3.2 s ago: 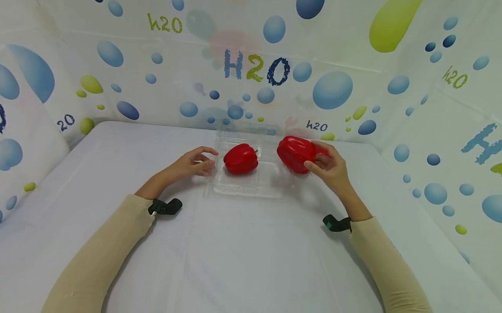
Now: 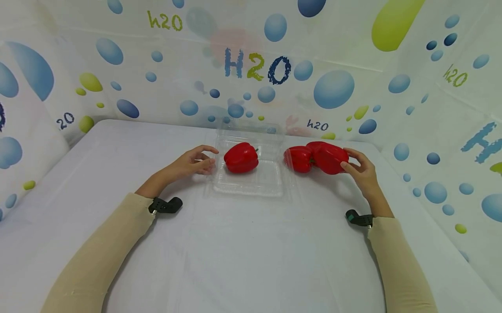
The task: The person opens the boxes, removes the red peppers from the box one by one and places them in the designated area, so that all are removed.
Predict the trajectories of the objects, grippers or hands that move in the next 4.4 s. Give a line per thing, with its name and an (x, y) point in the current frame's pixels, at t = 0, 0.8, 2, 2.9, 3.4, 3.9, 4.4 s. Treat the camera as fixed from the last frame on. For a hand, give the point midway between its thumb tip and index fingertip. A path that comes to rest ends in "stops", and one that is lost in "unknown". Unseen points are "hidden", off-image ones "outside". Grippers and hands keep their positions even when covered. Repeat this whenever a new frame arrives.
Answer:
red bell pepper: (331, 159) (333, 167) (328, 172) stops
right hand: (337, 154) (338, 161) (333, 164) (332, 163) (333, 162) (333, 160) (332, 157)

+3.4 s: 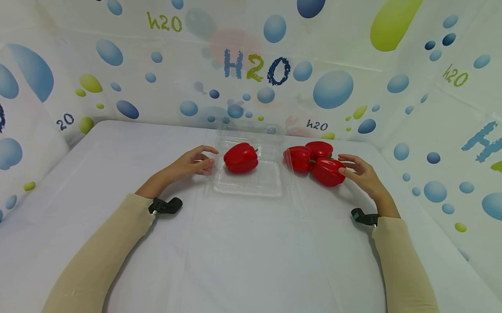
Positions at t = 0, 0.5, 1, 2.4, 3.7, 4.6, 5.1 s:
right hand: (333, 162) (333, 160) (332, 157) (317, 160) (302, 170) (284, 165) (273, 164)

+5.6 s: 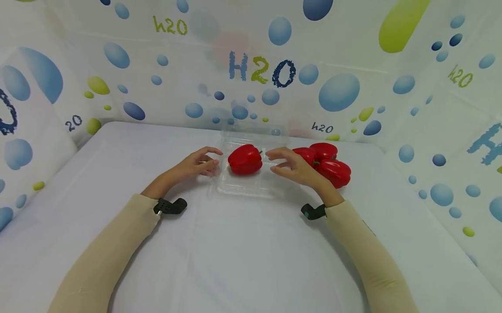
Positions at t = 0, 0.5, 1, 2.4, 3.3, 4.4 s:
right hand: (263, 163) (257, 161) (250, 158) (249, 165) (249, 170) (254, 162)

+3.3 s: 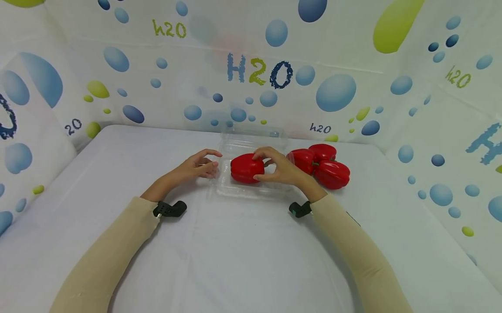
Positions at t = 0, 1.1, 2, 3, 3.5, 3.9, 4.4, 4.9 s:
red bell pepper: (247, 169) (251, 159) (257, 160) (265, 159) (272, 158) (277, 157) (287, 155) (298, 156)
right hand: (249, 169) (254, 160) (260, 160) (269, 160) (276, 159) (282, 158) (292, 157) (303, 157)

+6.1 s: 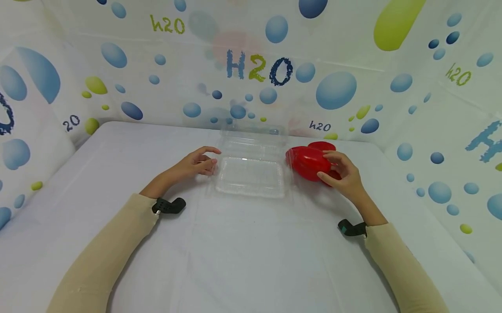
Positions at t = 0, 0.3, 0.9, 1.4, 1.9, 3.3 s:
red bell pepper: (311, 163) (314, 165) (314, 170) (315, 175) (313, 177) (309, 179)
right hand: (317, 164) (319, 165) (319, 170) (318, 175) (316, 179) (315, 177)

